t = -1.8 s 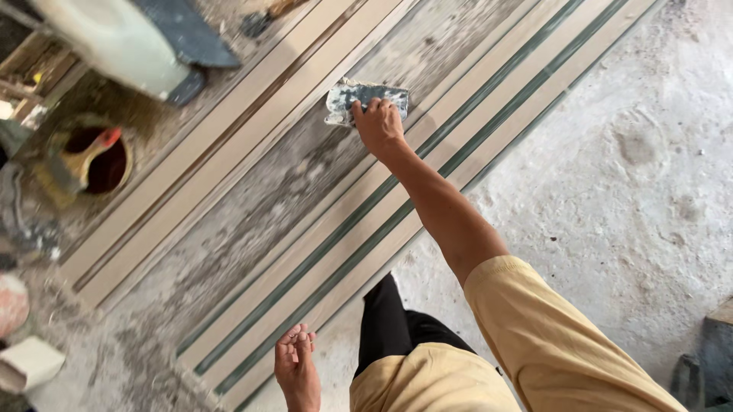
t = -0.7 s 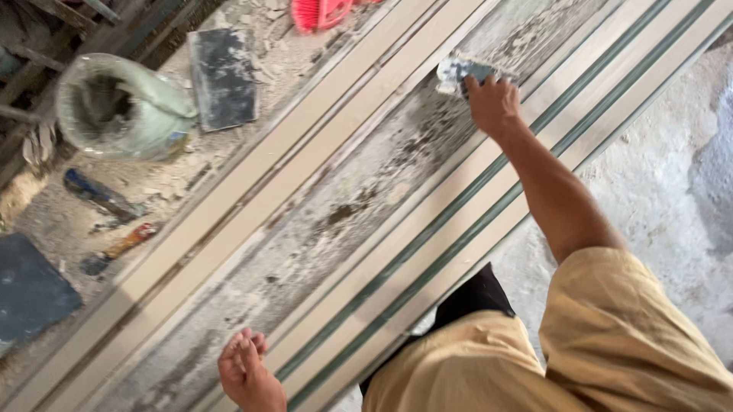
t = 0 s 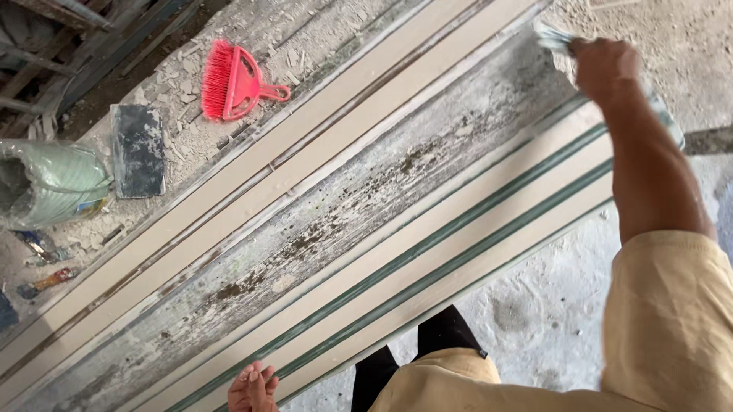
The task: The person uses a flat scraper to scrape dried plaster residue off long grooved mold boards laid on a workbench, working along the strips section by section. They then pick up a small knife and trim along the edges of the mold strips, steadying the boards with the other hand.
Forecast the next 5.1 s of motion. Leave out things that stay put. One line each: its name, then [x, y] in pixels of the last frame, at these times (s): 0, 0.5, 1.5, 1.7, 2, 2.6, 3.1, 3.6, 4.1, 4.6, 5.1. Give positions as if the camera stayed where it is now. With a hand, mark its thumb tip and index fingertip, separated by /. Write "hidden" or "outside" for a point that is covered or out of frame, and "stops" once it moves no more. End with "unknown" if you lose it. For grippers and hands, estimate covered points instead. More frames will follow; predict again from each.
plaster-crusted flat scraper: [561, 41] outside outside outside [503, 40] [731, 23] [676, 263] [453, 333] [295, 383] [268, 390] [276, 337]
long green-ribbed mold board: [344, 315] [344, 315] [344, 315] [344, 315] [344, 315] [344, 315] [344, 315] [344, 315] [250, 356] [244, 348] [242, 319]
left hand: [250, 359]/[247, 355] [279, 334]/[276, 329] [265, 317]/[263, 313] [270, 304]/[270, 299] [271, 292]/[272, 288] [276, 282]/[279, 279] [251, 342]/[250, 337] outside outside outside outside
right hand: [578, 50]/[574, 43] outside outside [553, 12]/[552, 20] [517, 62]/[491, 50] outside [688, 253]/[673, 250] [460, 355]/[447, 331] [305, 404]/[293, 376] [249, 401]/[275, 364] [265, 354]/[282, 319]

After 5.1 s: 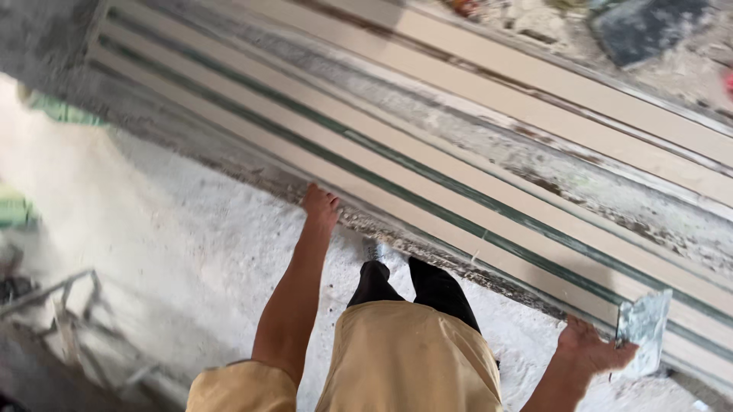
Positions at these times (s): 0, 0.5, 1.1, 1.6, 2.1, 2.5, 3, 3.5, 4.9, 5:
plaster-crusted flat scraper: [644, 333] [654, 321] [633, 325] [628, 330] [575, 375] [552, 337] outside outside outside outside
long green-ribbed mold board: [475, 220] [460, 197] [454, 199] [464, 189] stops
left hand: [309, 173]/[323, 173] [339, 170]/[338, 182] [328, 169]/[334, 173] [318, 176]/[326, 185] [304, 182]/[318, 187] [310, 225]/[314, 227] [451, 338]/[450, 334] [461, 379]/[451, 365] [455, 411]/[445, 396] [455, 405]/[445, 391]
right hand: [647, 343]/[630, 315] [653, 334]/[626, 305] [630, 336]/[614, 310] [628, 349]/[598, 314] [557, 386]/[569, 384] [530, 344]/[557, 329] outside outside outside outside

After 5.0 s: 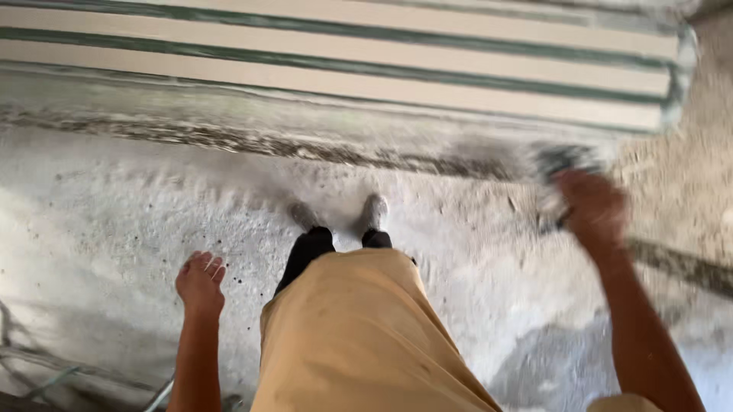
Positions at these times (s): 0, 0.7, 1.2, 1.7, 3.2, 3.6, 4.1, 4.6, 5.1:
plaster-crusted flat scraper: [567, 172] [241, 124] [42, 91] outside outside outside outside outside outside
left hand: [196, 254]/[197, 249] [177, 298]/[180, 295] [81, 312]/[91, 310] [5, 285]/[19, 284] outside outside outside outside outside
right hand: [577, 183]/[562, 177] [260, 128]/[241, 130] [61, 93]/[48, 98] outside outside outside outside outside outside

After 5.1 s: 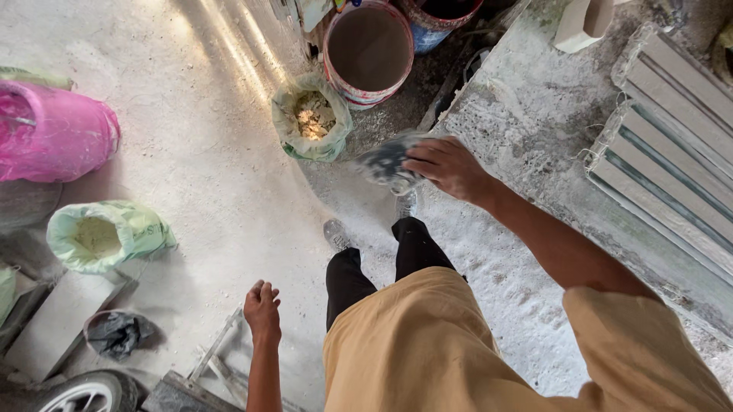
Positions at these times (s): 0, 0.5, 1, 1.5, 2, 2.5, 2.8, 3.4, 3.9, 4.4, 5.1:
plaster-crusted flat scraper: [393, 162] [468, 8] [525, 136] [522, 147] [518, 188] [634, 267] [685, 292] [686, 295] [730, 333] [710, 309] outside
left hand: [266, 284]/[264, 281] [311, 283]/[307, 280] [324, 240]/[316, 238] [343, 163]/[330, 139] [373, 184]/[363, 166] [418, 205]/[405, 197] [497, 235]/[485, 219] [492, 184]/[478, 179] [502, 174]/[490, 165] [536, 180]/[522, 170] [612, 255]/[595, 241]
right hand: [424, 175]/[408, 166] [476, 8]/outside [533, 138]/[543, 149] [512, 170]/[529, 160] [510, 212]/[509, 212] [596, 288]/[622, 279] [639, 292]/[659, 292] [665, 299]/[683, 301] [687, 332]/[710, 335] [686, 312]/[702, 312] outside

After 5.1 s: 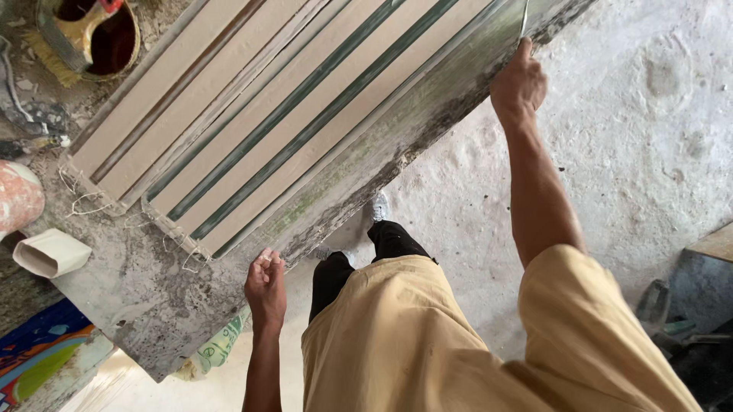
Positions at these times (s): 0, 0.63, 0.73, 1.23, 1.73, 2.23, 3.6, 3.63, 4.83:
plaster-crusted flat scraper: [525, 19] [557, 38] [491, 94] [371, 182] [308, 225] [238, 269] [129, 344] [117, 333] [66, 302]
left hand: [276, 259]/[270, 253] [270, 284]/[266, 278] [270, 293]/[266, 288] [263, 327]/[255, 322] [278, 353]/[278, 348] [260, 362]/[258, 356] [287, 405]/[293, 398] [289, 404]/[295, 397] [259, 405]/[263, 397]
right hand: [499, 74]/[516, 47] [556, 65]/[568, 50] [499, 112]/[503, 99] [392, 166]/[368, 179] [311, 211]/[298, 224] [244, 252]/[233, 266] [101, 334]/[102, 335] [98, 325]/[100, 326] [68, 318]/[96, 290]

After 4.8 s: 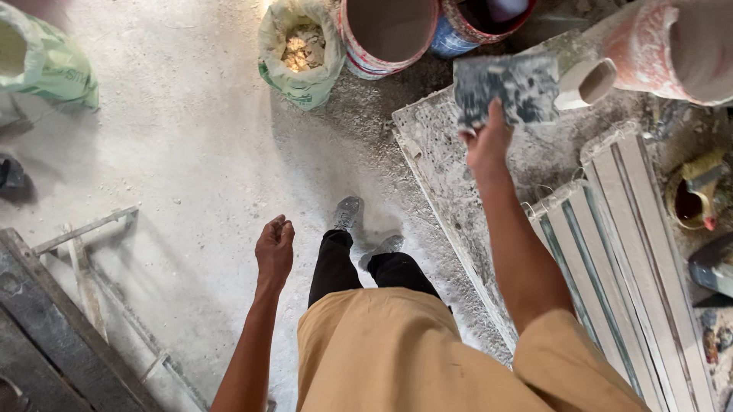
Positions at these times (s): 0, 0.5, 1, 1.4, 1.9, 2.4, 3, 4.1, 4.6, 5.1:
plaster-crusted flat scraper: [505, 90] [508, 132] [424, 107] [446, 138] [472, 29] [485, 155] [440, 203] [533, 291] [502, 241] [445, 184]
dark flat scraper plate: hidden hidden hidden hidden hidden hidden outside outside outside [515, 223]
left hand: [288, 224]/[282, 216] [283, 249]/[279, 243] [366, 192]/[362, 182] [389, 210]/[386, 201] [364, 214]/[362, 206] [376, 216]/[374, 209] [437, 210]/[435, 211] [535, 290]/[519, 281] [487, 239]/[486, 235] [433, 198]/[430, 183]
right hand: [496, 95]/[489, 107] [498, 136]/[518, 143] [441, 131]/[423, 101] [476, 157]/[465, 142] [485, 56]/[481, 42] [474, 169]/[501, 148] [445, 254]/[446, 269] outside [682, 380]/[680, 362] [470, 240]/[475, 224]

